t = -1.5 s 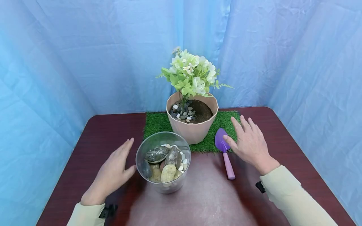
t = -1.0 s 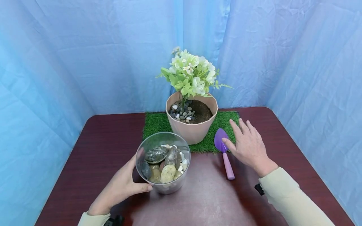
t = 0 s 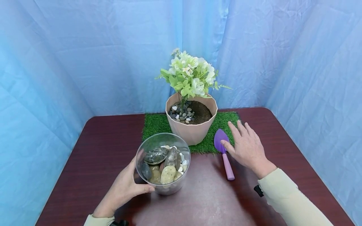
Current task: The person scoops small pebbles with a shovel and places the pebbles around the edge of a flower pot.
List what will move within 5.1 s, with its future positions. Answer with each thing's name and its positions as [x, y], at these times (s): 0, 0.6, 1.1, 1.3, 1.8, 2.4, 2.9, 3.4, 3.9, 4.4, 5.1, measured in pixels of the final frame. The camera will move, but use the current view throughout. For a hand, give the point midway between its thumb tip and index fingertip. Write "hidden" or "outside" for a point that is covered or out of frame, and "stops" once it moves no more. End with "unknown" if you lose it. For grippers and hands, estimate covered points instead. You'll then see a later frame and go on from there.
clear plastic container of stones: [163, 163] [163, 163] [167, 163] [167, 163] [169, 163] [171, 162] [171, 162] [172, 163] [178, 162] [183, 162] [187, 161]
left hand: [151, 166] [151, 166] [154, 166] [156, 166] [158, 165] [159, 166] [160, 165] [160, 165] [167, 165] [172, 164] [175, 164]

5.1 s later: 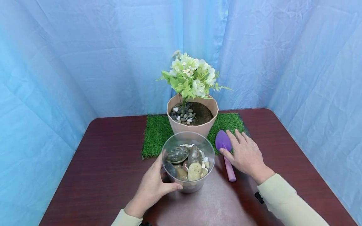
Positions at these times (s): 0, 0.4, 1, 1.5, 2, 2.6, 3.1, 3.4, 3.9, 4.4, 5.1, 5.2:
purple shovel with pink handle: [225, 154] [225, 154] [225, 154] [225, 154] [225, 154] [226, 153] [228, 152] [234, 150] [240, 144] [238, 142] [224, 149] [223, 149]
right hand: [225, 140] [225, 143] [228, 158] [229, 163] [229, 164] [232, 162] [235, 162] [239, 160] [248, 156] [252, 155] [239, 156] [241, 157]

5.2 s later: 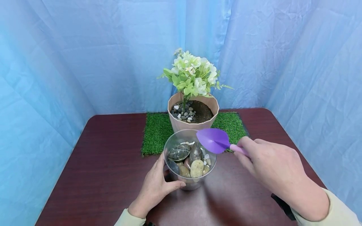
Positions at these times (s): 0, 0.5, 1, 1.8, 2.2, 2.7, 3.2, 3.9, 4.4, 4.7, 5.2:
purple shovel with pink handle: [227, 146] [224, 147] [221, 150] [218, 153] [216, 155] [215, 155] [214, 156] [214, 154] [213, 153] [211, 153] [204, 154]
oblong gray-brown stone: [195, 152] [195, 152] [195, 152] [195, 152] [192, 155] [190, 157] [188, 159] [187, 158] [185, 156] [181, 155] [177, 155]
right hand: [244, 154] [240, 151] [240, 150] [231, 153] [226, 157] [221, 156] [221, 157] [222, 155] [221, 155] [218, 155] [210, 155]

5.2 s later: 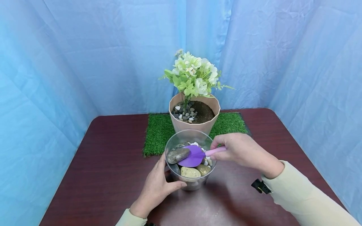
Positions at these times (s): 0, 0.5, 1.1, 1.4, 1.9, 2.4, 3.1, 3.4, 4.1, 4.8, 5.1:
purple shovel with pink handle: [205, 154] [201, 153] [202, 153] [203, 151] [209, 139] [212, 127] [213, 120] [213, 118] stops
oblong gray-brown stone: [178, 155] [178, 154] [178, 151] [179, 148] [185, 132] [191, 118] [195, 110] stops
right hand: [211, 155] [210, 155] [211, 154] [210, 153] [216, 142] [220, 131] [218, 122] [218, 120] stops

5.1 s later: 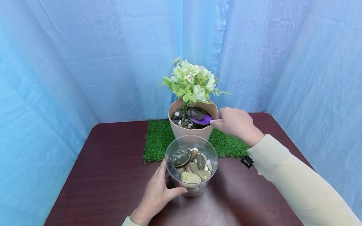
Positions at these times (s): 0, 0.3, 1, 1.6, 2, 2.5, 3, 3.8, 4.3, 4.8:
purple shovel with pink handle: [210, 121] [211, 121] [212, 120] [215, 118] [217, 121] [214, 131] [213, 143] [214, 145] [212, 146] [209, 148]
right hand: [217, 124] [218, 124] [218, 123] [221, 123] [222, 124] [222, 134] [222, 146] [225, 146] [221, 146] [217, 149]

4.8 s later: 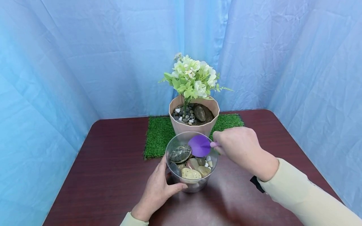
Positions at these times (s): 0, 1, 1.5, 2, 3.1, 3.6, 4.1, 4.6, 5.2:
purple shovel with pink handle: [210, 145] [209, 148] [207, 150] [206, 150] [202, 150] stops
right hand: [218, 146] [215, 149] [214, 151] [213, 150] [207, 150] [205, 151] [206, 152] [207, 153] [209, 154]

